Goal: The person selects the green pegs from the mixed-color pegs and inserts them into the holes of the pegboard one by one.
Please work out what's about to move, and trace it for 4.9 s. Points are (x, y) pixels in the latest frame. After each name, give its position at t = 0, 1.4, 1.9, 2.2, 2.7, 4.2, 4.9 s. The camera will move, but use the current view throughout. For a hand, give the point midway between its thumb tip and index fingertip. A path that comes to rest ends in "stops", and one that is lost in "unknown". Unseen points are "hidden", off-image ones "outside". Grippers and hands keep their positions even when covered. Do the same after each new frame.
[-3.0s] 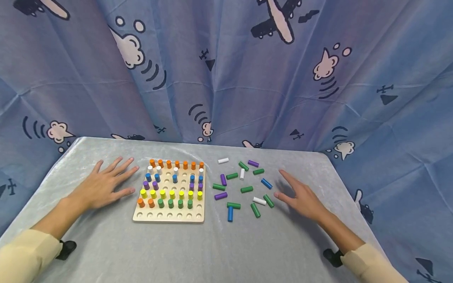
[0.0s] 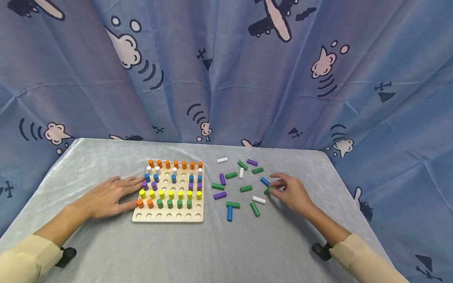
green wooden peg: (268, 190) (238, 187) (217, 196) (211, 198) (202, 201) (199, 204) (198, 205)
right hand: (277, 184) (246, 180) (224, 190) (217, 192) (209, 195) (205, 198) (250, 168)

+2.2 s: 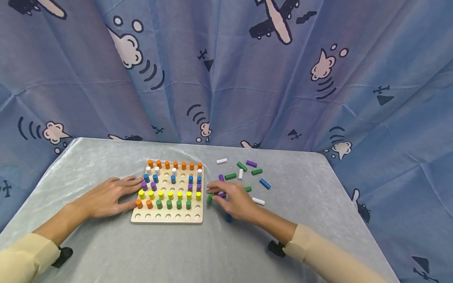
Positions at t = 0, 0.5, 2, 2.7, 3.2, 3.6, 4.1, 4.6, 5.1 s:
green wooden peg: (210, 199) (202, 202) (198, 205) stops
right hand: (217, 193) (209, 196) (205, 199) (249, 169) (269, 167) (270, 167) (269, 168) stops

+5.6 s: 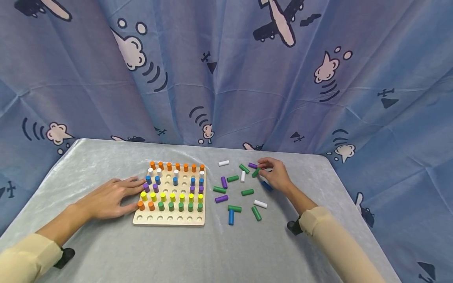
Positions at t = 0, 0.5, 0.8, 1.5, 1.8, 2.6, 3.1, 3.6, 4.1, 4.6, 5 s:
green wooden peg: (256, 172) (252, 169) (239, 171) (207, 186) (196, 189) (172, 204) (163, 208) (153, 211) (141, 214) (138, 213) (138, 214)
right hand: (266, 167) (261, 163) (248, 165) (215, 178) (203, 182) (179, 196) (170, 200) (158, 205) (146, 207) (144, 206) (142, 207)

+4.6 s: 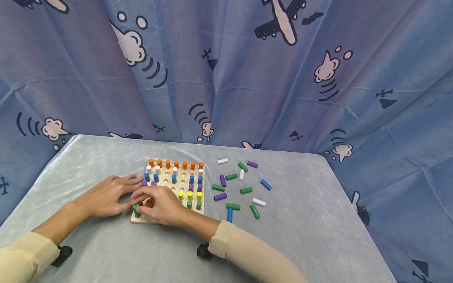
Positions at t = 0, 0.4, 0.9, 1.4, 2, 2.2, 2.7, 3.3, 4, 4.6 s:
right hand: (142, 204) (141, 205) (140, 207) (142, 209) (161, 196) (187, 181) (225, 166) (247, 163) (254, 167) (256, 166)

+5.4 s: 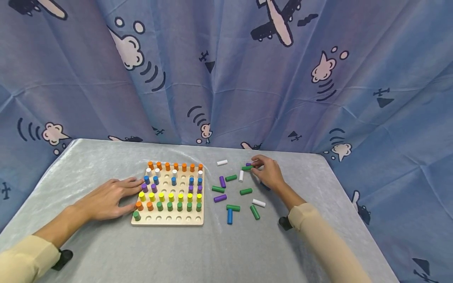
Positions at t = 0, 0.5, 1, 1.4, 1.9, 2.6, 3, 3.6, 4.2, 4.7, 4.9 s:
green wooden peg: (247, 168) (248, 168) (247, 167) (246, 167) (241, 166) (209, 180) (189, 192) (167, 205) (157, 211) (151, 211) (150, 212)
right hand: (259, 164) (258, 162) (257, 162) (254, 162) (249, 161) (216, 176) (196, 187) (173, 199) (163, 205) (156, 205) (154, 206)

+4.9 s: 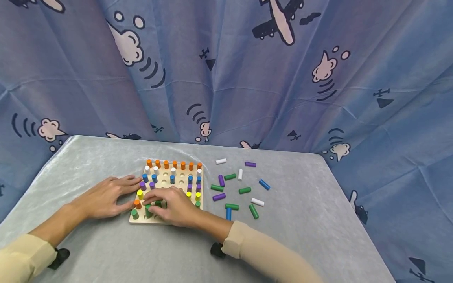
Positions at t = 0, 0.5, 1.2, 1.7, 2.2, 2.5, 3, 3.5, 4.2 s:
right hand: (153, 205) (150, 207) (148, 209) (158, 200) (209, 173) (231, 169) (242, 174) (240, 174) (240, 170)

